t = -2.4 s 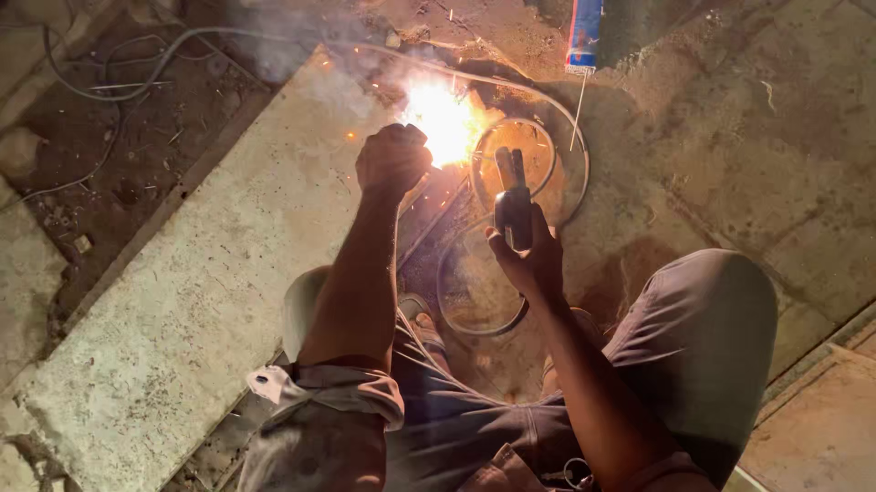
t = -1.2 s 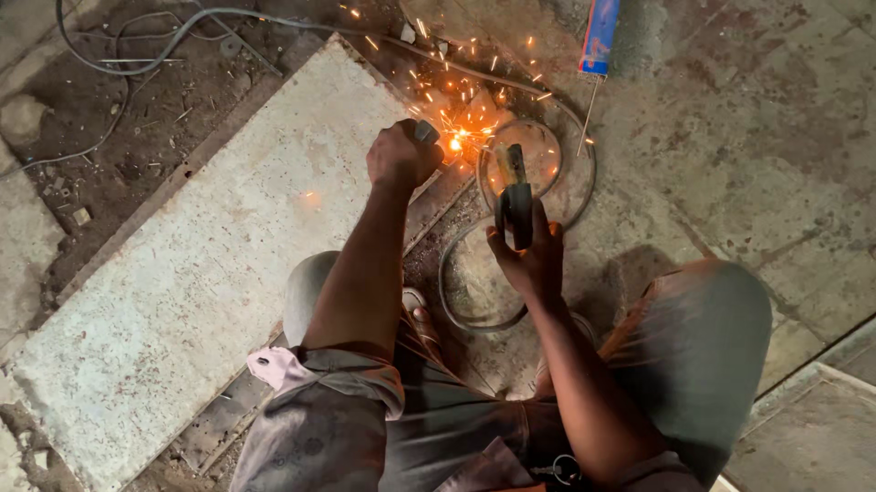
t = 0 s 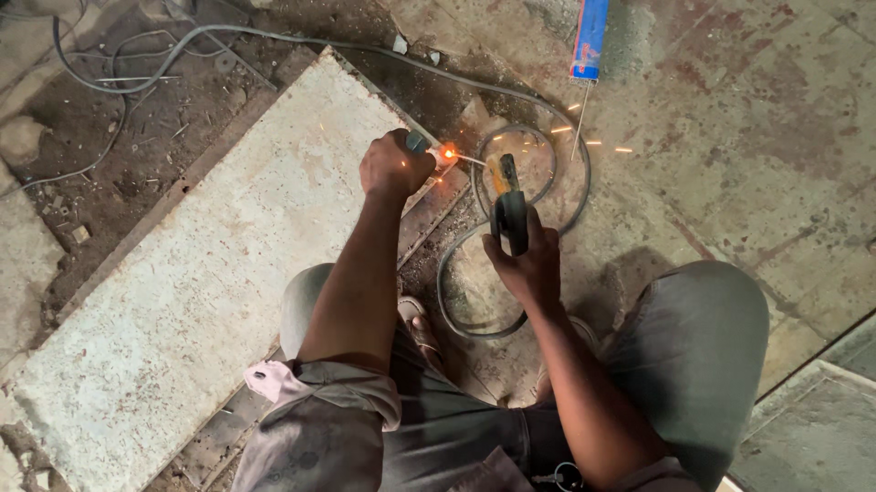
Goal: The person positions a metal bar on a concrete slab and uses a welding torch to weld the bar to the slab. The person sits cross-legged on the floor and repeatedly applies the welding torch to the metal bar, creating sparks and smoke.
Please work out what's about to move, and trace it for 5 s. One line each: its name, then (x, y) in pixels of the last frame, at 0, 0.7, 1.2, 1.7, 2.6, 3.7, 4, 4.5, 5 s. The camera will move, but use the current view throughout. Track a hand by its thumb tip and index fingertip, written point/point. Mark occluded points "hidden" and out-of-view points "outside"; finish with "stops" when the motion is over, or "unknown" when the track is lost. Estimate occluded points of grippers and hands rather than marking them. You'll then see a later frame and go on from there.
black and yellow welding electrode holder: (511, 208) (511, 206) (509, 206) (509, 205) (518, 205) (517, 208) (535, 200) (520, 205) (513, 208)
right hand: (486, 239)/(523, 204) (489, 238)/(521, 201) (485, 240)/(518, 208) (487, 239)/(515, 212) (493, 231)/(511, 213) (493, 234)/(508, 225) (506, 224)/(523, 213) (496, 232)/(510, 223) (489, 232)/(506, 216)

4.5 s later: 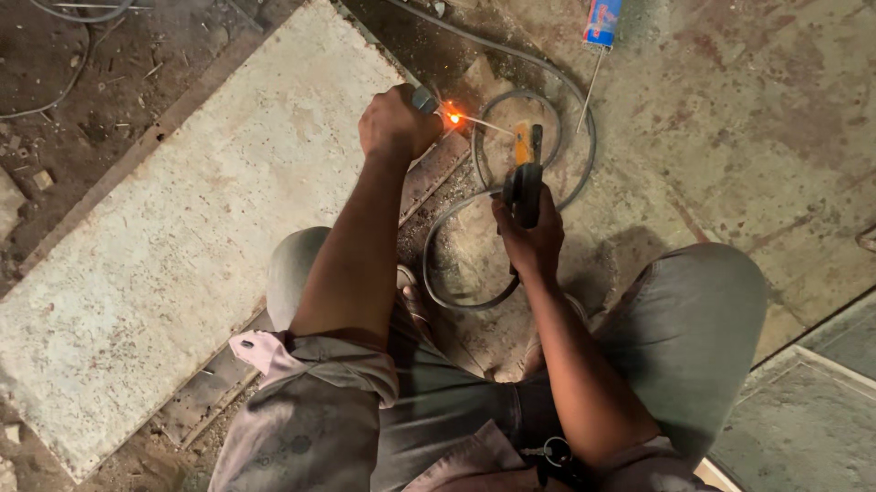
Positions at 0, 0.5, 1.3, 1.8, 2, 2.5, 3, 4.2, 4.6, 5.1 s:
black and yellow welding electrode holder: (526, 178) (517, 180) (517, 181) (515, 180) (516, 180) (521, 178) (581, 168) (518, 198) (506, 202) (493, 203)
metal bar tool with gray grip: (426, 102) (424, 103) (427, 104) (430, 104) (430, 103) (429, 103) (428, 103) (415, 116) (400, 111) (392, 117)
left hand: (438, 114)/(418, 104) (433, 113)/(425, 108) (437, 111)/(419, 105) (434, 117)/(430, 113) (430, 116)/(429, 113) (438, 114)/(423, 109) (439, 113)/(421, 102) (411, 130)/(406, 113) (398, 133)/(392, 116) (398, 144)/(390, 123)
right hand: (498, 204)/(513, 195) (490, 204)/(509, 188) (490, 209)/(511, 186) (489, 209)/(513, 187) (488, 209)/(514, 189) (489, 208)/(525, 173) (541, 181)/(587, 170) (492, 221)/(508, 212) (479, 226)/(494, 222) (467, 227)/(487, 214)

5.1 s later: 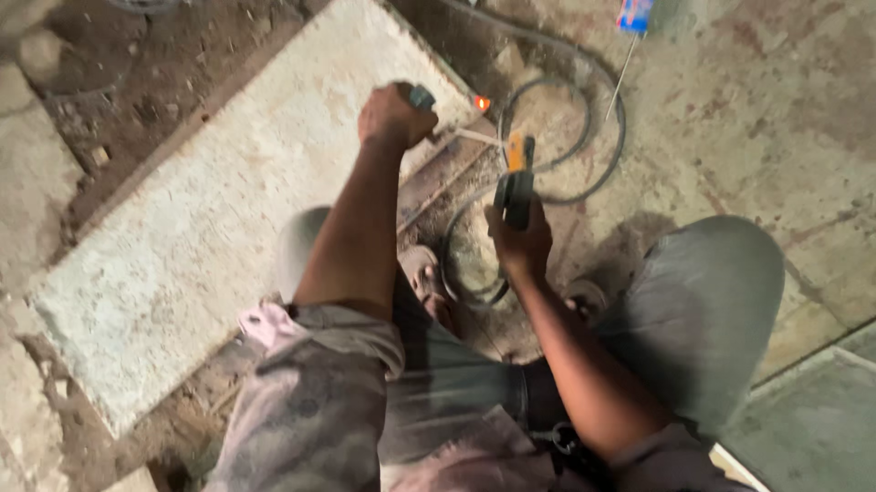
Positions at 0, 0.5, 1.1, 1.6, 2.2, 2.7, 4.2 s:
black and yellow welding electrode holder: (517, 184) (499, 210) (503, 201) (502, 205) (525, 192) (505, 205) (503, 206)
left hand: (427, 124)/(420, 104) (430, 120)/(422, 104) (431, 117)/(421, 103) (432, 117)/(421, 102) (428, 112)/(421, 98) (425, 110)/(421, 97) (441, 101)/(432, 98)
right hand: (491, 207)/(511, 196) (479, 244)/(504, 214) (481, 237)/(503, 210) (481, 241)/(507, 212) (496, 226)/(537, 193) (484, 241)/(523, 200) (479, 243)/(516, 198)

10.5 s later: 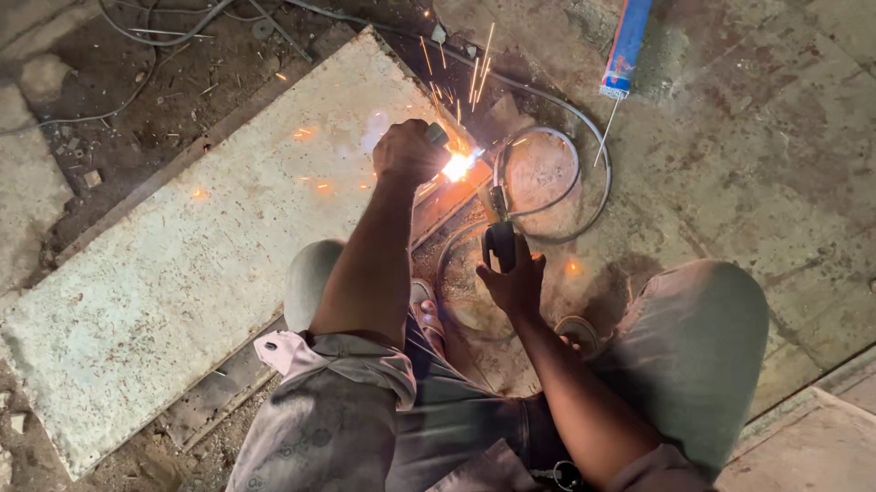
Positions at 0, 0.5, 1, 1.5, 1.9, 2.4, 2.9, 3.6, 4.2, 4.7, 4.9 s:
black and yellow welding electrode holder: (500, 232) (507, 238) (520, 228) (517, 224) (473, 204) (456, 242) (444, 246) (451, 256) stops
metal bar tool with gray grip: (435, 135) (405, 146) (418, 152) (400, 185) (351, 209) (338, 239) (343, 212) (357, 190) stops
left hand: (442, 148)/(427, 137) (421, 159)/(411, 152) (426, 167)/(410, 147) (396, 195)/(397, 183) (360, 224)/(345, 213) (349, 254)/(334, 242) (341, 209)/(333, 198) (362, 206)/(354, 190) (364, 203)/(358, 194) (358, 211)/(359, 206) (357, 196)/(355, 199)
right hand: (474, 268)/(516, 229) (470, 248)/(513, 223) (492, 243)/(515, 235) (486, 235)/(512, 235) (447, 227)/(462, 226) (420, 250)/(436, 266) (424, 285)/(451, 279) (437, 300)/(482, 264) (437, 297)/(484, 259) (441, 298)/(492, 264) (440, 296)/(492, 260)

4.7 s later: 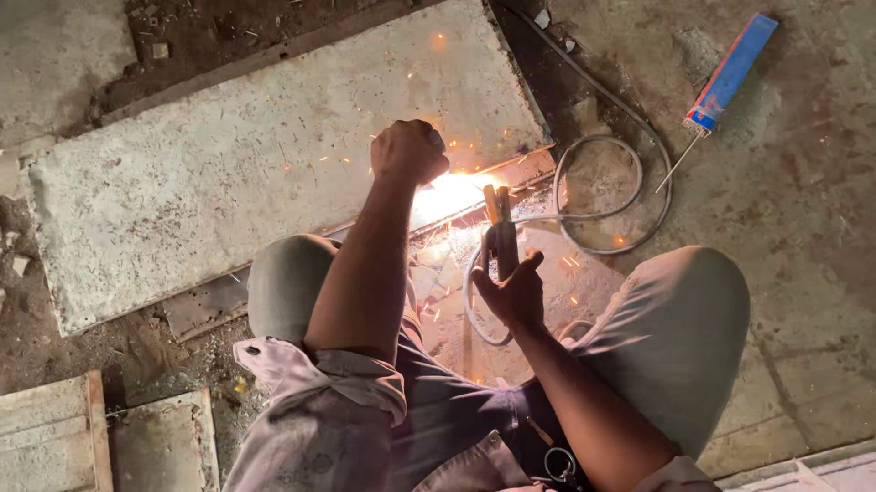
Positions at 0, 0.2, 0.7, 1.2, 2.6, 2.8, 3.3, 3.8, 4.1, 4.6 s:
left hand: (427, 163)/(428, 159) (431, 148)/(426, 152) (433, 156)/(427, 152) (433, 151)/(430, 146) (435, 153)/(431, 149) (436, 147)/(430, 149) (435, 159)/(432, 145) (433, 153)/(430, 150) (437, 154)/(433, 148) (434, 161)/(433, 148)
right hand: (475, 273)/(532, 256) (475, 272)/(533, 253) (475, 270)/(528, 249) (477, 267)/(529, 249) (477, 264)/(528, 249) (475, 264)/(528, 247) (480, 261)/(521, 251) (476, 267)/(517, 256) (476, 265)/(514, 254) (476, 261)/(519, 249)

